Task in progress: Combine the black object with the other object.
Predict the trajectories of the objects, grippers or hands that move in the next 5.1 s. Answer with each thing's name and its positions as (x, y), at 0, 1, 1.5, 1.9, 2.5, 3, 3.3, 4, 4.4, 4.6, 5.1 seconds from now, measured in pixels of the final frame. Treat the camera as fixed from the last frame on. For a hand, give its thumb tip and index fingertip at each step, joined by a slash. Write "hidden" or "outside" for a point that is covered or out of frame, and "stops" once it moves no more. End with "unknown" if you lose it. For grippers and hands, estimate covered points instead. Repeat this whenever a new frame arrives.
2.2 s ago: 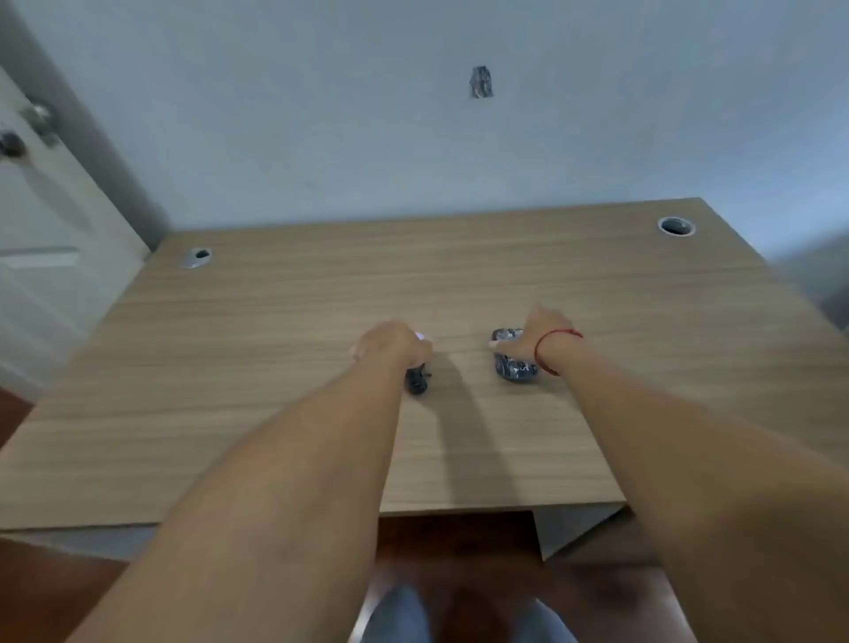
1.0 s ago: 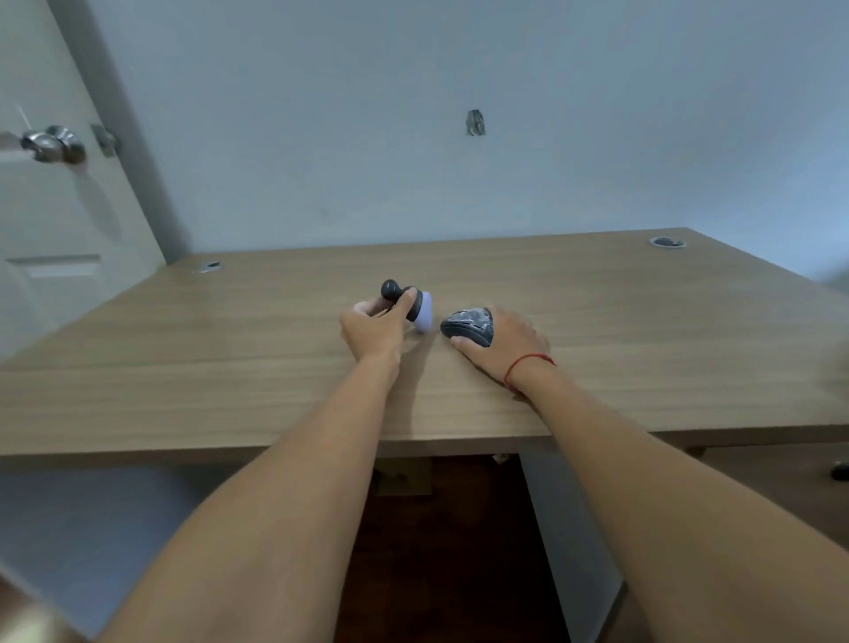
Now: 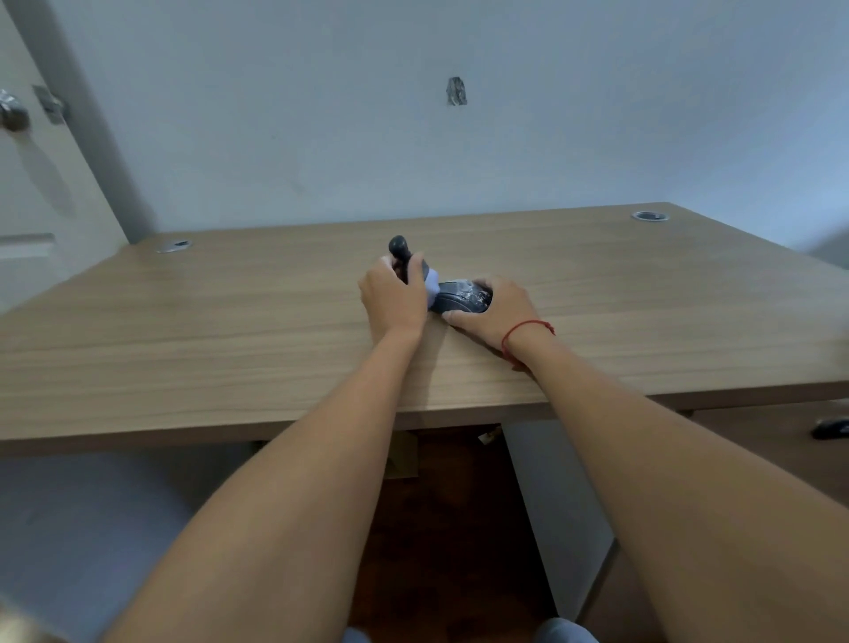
small black brush with white bristles: (413, 269) (440, 271) (414, 277) (416, 273) (416, 265) (442, 270) (443, 267) (421, 262) (417, 261) (408, 279) (411, 262)
left hand: (415, 251)/(409, 266) (442, 254)/(427, 268) (423, 264)/(410, 277) (424, 261)/(414, 276) (423, 252)/(413, 270) (442, 254)/(431, 270) (446, 251)/(434, 268) (424, 249)/(414, 266) (420, 247)/(411, 261) (412, 262)/(401, 275) (412, 248)/(406, 263)
right hand: (443, 318)/(466, 290) (439, 315)/(465, 290) (445, 315)/(466, 289) (436, 311)/(466, 292) (443, 316)/(472, 288) (435, 310)/(462, 299) (437, 309)/(465, 300) (448, 311)/(468, 298) (453, 307)/(485, 271) stops

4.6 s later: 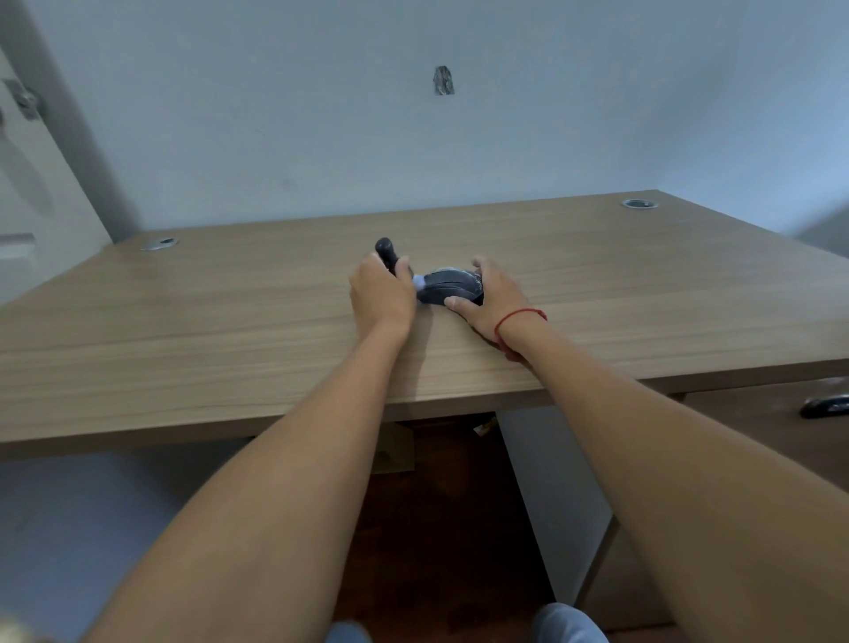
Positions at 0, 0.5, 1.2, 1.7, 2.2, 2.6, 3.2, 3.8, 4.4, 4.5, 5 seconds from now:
small black brush with white bristles: (398, 270) (401, 253) (435, 263) (422, 257) (428, 254) (430, 253) (417, 260) (404, 254) (400, 266) (410, 253) (439, 258)
black computer mouse: (450, 286) (451, 287) (463, 286) (457, 283) (462, 282) (463, 286) (464, 285) (460, 285) (458, 287) (461, 285) (471, 283)
left hand: (402, 253)/(391, 267) (402, 239)/(396, 255) (438, 249)/(426, 265) (427, 245)/(418, 263) (430, 239)/(420, 258) (432, 238)/(423, 254) (426, 249)/(415, 261) (411, 244)/(402, 262) (410, 255)/(401, 268) (414, 243)/(407, 259) (443, 249)/(429, 260)
right hand: (445, 301)/(473, 260) (445, 301)/(471, 260) (432, 305)/(464, 292) (432, 300)/(473, 290) (440, 312)/(449, 266) (433, 308)/(463, 265) (430, 304)/(455, 280) (447, 304)/(473, 276) stops

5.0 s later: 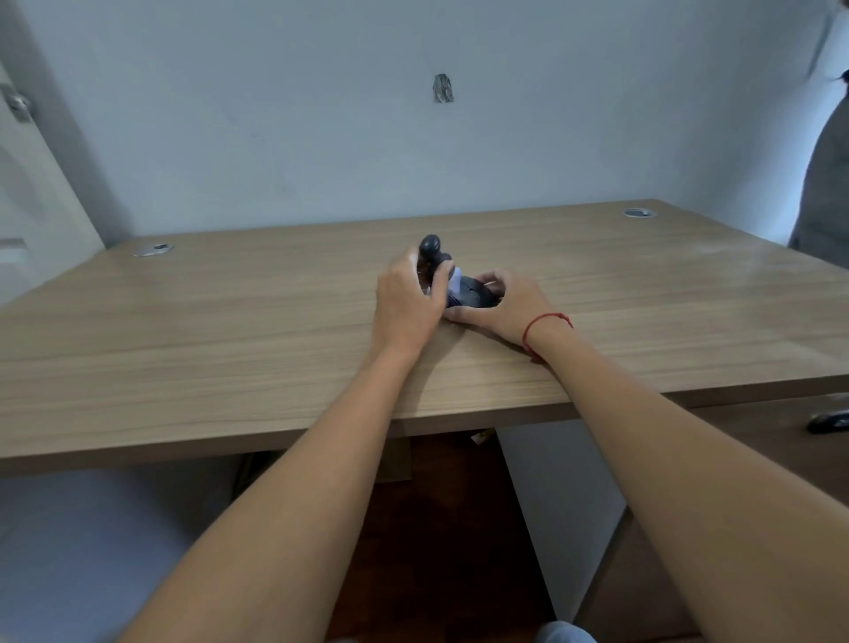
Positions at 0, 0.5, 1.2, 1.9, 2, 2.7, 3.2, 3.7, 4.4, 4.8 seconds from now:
small black brush with white bristles: (439, 268) (414, 270) (411, 279) (426, 284) (416, 278) (411, 271) (413, 258) (450, 272) (443, 272) (439, 273)
left hand: (443, 259)/(429, 270) (421, 260)/(409, 272) (416, 266)/(403, 279) (426, 264)/(416, 281) (422, 263)/(410, 277) (416, 260)/(408, 271) (417, 251)/(409, 264) (457, 260)/(444, 269) (449, 259)/(438, 276) (443, 262)/(431, 279)
right hand: (444, 312)/(472, 281) (445, 314)/(473, 282) (443, 315)/(476, 282) (462, 287)/(473, 279) (458, 290)/(470, 275) (457, 296)/(463, 278) (441, 317)/(461, 284) (439, 316)/(461, 297) stops

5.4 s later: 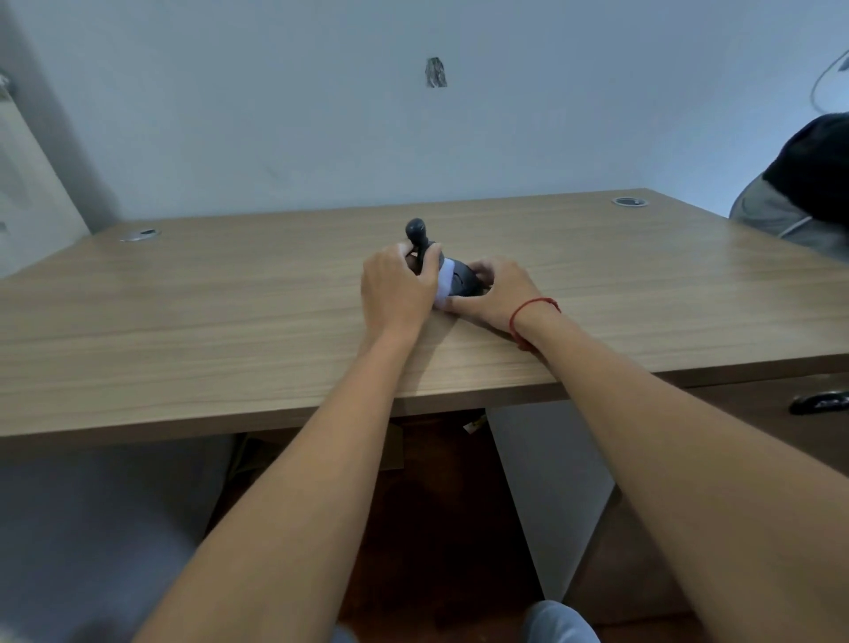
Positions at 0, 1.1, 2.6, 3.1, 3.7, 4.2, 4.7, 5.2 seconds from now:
small black brush with white bristles: (428, 260) (410, 246) (421, 257) (438, 246) (422, 257) (419, 265) (423, 255) (446, 252)
left hand: (436, 242)/(419, 274) (414, 232)/(410, 251) (430, 248)/(417, 268) (435, 236)/(435, 237) (420, 241)/(417, 253) (426, 249)/(414, 257) (430, 246)/(422, 238) (453, 241)/(454, 234)
right hand: (436, 303)/(455, 277) (426, 305)/(455, 281) (431, 286)/(473, 254) (432, 296)/(465, 251) (430, 300)/(468, 251) (434, 302)/(471, 251) (440, 305)/(472, 250) (448, 307)/(477, 255)

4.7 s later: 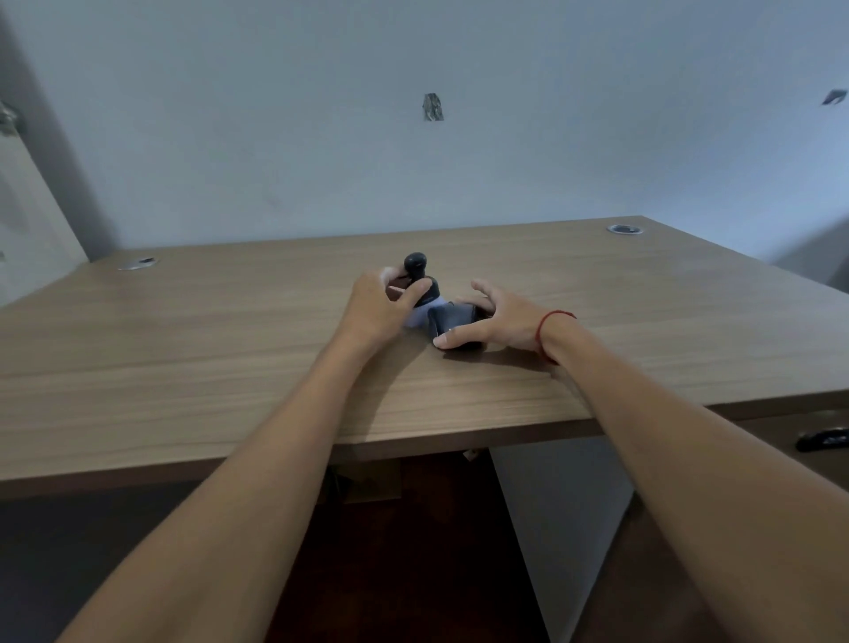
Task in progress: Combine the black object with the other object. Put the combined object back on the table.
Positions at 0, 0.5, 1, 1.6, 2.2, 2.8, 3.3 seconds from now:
small black brush with white bristles: (421, 288) (443, 285) (452, 281) (456, 277) (414, 285) (393, 311) (390, 310)
black computer mouse: (456, 322) (458, 326) (458, 328) (462, 323) (456, 320) (449, 298) (450, 302)
left hand: (427, 280)/(420, 271) (451, 275)/(451, 268) (460, 272)/(456, 258) (464, 274)/(457, 259) (426, 294)/(418, 286) (422, 329)/(403, 301) (411, 338)/(358, 323)
right hand: (437, 339)/(469, 281) (445, 341)/(474, 286) (438, 351)/(442, 313) (436, 351)/(446, 308) (439, 346)/(453, 299) (429, 322)/(471, 270) (462, 337)/(483, 321)

